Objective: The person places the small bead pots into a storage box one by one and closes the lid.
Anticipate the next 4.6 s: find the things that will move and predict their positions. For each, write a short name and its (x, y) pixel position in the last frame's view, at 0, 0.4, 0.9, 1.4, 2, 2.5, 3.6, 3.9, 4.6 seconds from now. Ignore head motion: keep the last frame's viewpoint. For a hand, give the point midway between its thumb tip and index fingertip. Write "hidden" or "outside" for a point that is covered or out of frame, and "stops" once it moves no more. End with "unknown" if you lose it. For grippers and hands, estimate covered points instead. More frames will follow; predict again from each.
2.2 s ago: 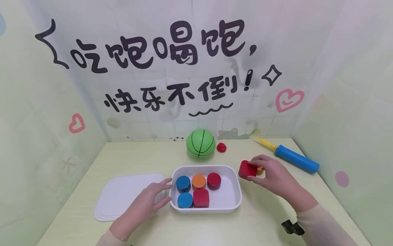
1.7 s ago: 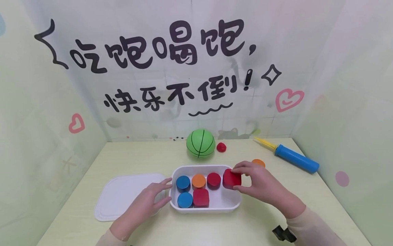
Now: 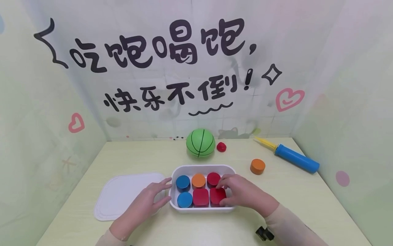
orange round bead pot: (257, 166) (257, 166) (257, 166) (258, 166) (257, 166) (258, 166) (241, 168) (232, 171) (228, 178)
right hand: (219, 198) (230, 181) (250, 174) (260, 167) (259, 166) (257, 166) (242, 172) (232, 175) (227, 182)

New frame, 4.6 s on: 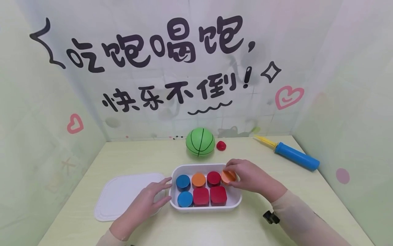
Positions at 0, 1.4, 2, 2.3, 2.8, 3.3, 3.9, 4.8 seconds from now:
right hand: (226, 181) (230, 180) (239, 184) stops

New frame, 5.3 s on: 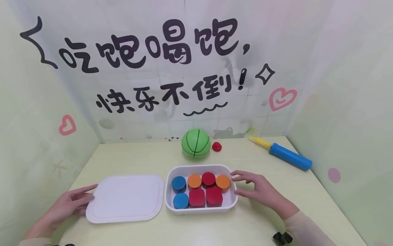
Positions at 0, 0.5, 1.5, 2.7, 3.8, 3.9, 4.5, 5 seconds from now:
white storage box lid: (125, 198) (122, 189) (159, 176) (197, 188) (197, 174) (197, 174) (199, 183) (200, 187)
left hand: (93, 193) (90, 186) (121, 173) (159, 179) (154, 179) (155, 179) (163, 182) (167, 188)
right hand: (234, 187) (234, 187) (233, 188) (239, 187) (242, 180) (242, 179) (235, 179) (234, 184)

